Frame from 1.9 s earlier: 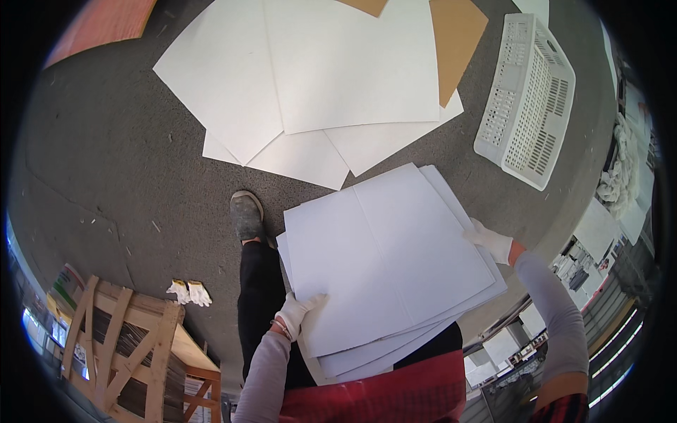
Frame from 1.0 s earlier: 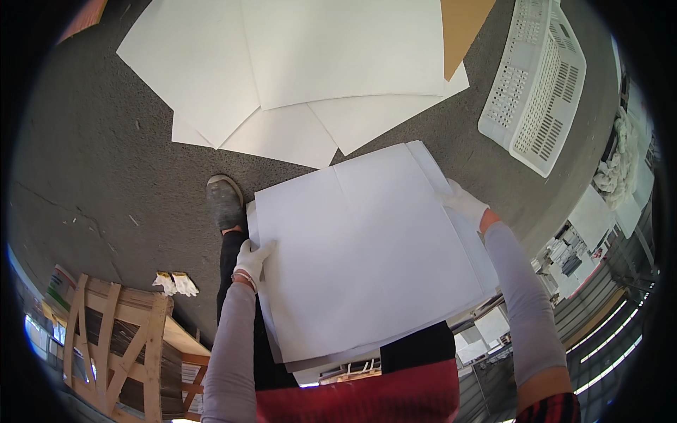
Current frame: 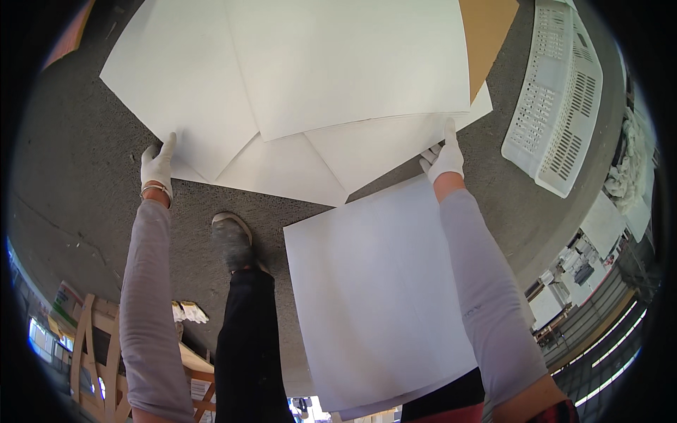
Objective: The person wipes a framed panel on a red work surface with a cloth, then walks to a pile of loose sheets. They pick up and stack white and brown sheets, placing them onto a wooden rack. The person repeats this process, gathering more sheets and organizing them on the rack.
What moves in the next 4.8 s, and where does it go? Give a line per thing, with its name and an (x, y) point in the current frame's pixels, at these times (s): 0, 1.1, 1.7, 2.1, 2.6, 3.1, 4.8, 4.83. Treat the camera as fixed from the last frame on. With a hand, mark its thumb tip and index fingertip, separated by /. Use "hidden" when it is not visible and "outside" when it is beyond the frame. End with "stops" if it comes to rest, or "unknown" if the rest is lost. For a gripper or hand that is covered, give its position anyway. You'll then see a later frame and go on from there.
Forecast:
bunch of loose white sheets: (301, 90) (141, 370) outside (487, 337) (541, 343) (629, 323) (317, 346) (318, 348)
left hand: (172, 134)/(156, 147) (91, 351)/(99, 322) outside/(138, 392) (325, 377)/(319, 357) (399, 376)/(396, 385) (469, 383)/(436, 336) (286, 370)/(288, 356) (291, 369)/(293, 356)
right hand: (449, 118)/(438, 131) (575, 148)/(557, 126) (586, 250)/(573, 226) (584, 307)/(583, 290) (598, 338)/(599, 323) unknown

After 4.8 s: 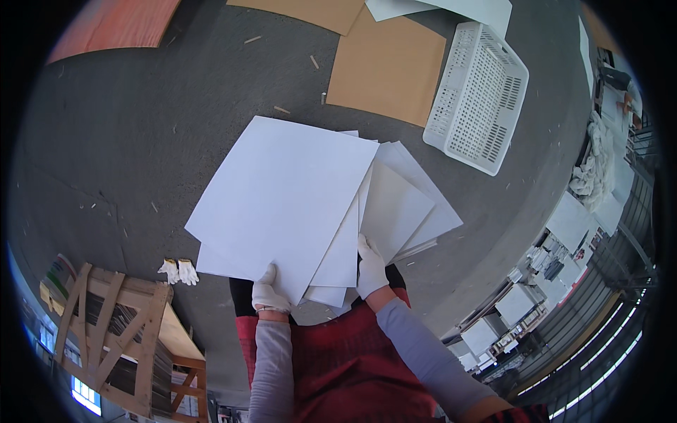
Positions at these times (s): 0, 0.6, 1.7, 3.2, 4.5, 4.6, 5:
stack of white sheets: (428, 211) (428, 211) (428, 211) (356, 215) (347, 202) (347, 199) (339, 190)
bunch of loose white sheets: (286, 206) (311, 196) (347, 206) (362, 209) hidden hidden hidden
left hand: (267, 262)/(269, 259) (272, 264)/(264, 255) (255, 229)/(259, 238) (286, 230)/(279, 237) (269, 228)/(265, 220) (272, 235)/(263, 221) (276, 237)/(258, 224)
right hand: (360, 233)/(352, 234) (361, 216)/(361, 211) (417, 173)/(427, 158) (421, 187)/(429, 177) (406, 183)/(401, 185) (393, 200)/(397, 187) (355, 111)/(339, 93)

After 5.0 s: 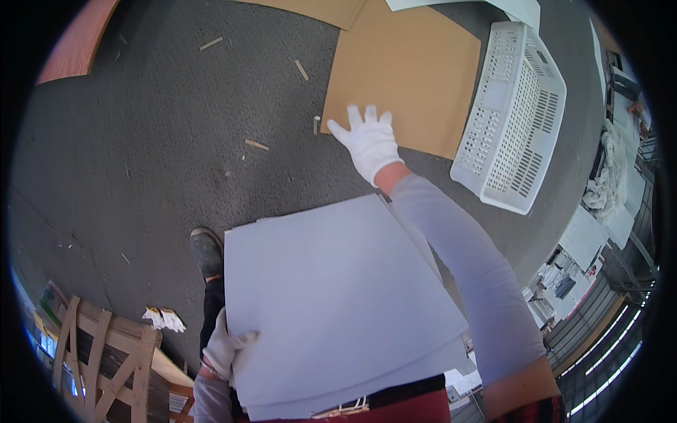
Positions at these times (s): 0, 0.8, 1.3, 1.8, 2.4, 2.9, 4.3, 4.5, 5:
stack of white sheets: (333, 307) (337, 301) (327, 350) (331, 304) (322, 302) (321, 261) hidden hidden hidden
brown sheet with white back: (404, 76) (406, 121) (278, 304) (306, 299) (312, 307) (314, 260) hidden hidden hidden
left hand: (256, 334)/(235, 305) (263, 330)/(237, 300) (241, 305)/(249, 295) (245, 319)/(250, 300) (229, 340)/(232, 307) (251, 308)/(228, 278) unknown
right hand: (357, 144)/(334, 118) (371, 102)/(361, 104) (310, 363)/(306, 360) (405, 258)/(422, 230) (435, 282)/(425, 255) (400, 267)/(408, 241) unknown

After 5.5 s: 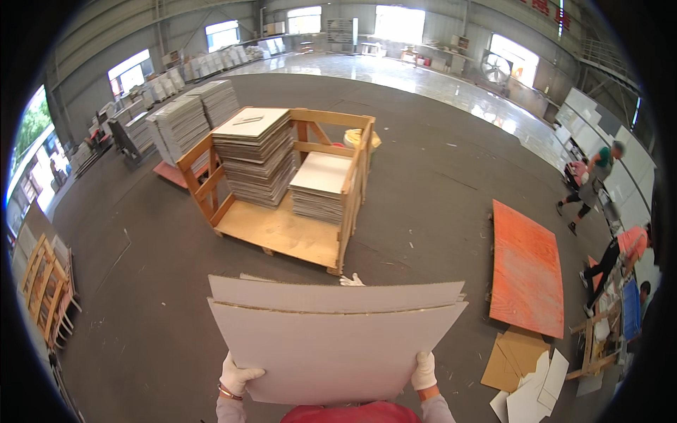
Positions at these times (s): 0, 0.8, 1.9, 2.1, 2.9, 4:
stack of white sheets: (336, 341) (288, 283) (286, 222) (291, 230) (312, 186) (332, 177)
left hand: (264, 372)/(252, 345) (231, 318)/(228, 305) (253, 210)/(257, 213) (257, 221)/(260, 221) (283, 182)/(282, 181) (293, 180)/(296, 189)
right hand: (421, 355)/(414, 338) (353, 290)/(359, 277) (328, 220)/(328, 221) (325, 234)/(333, 230) (344, 187)/(355, 191) (333, 193)/(331, 207)

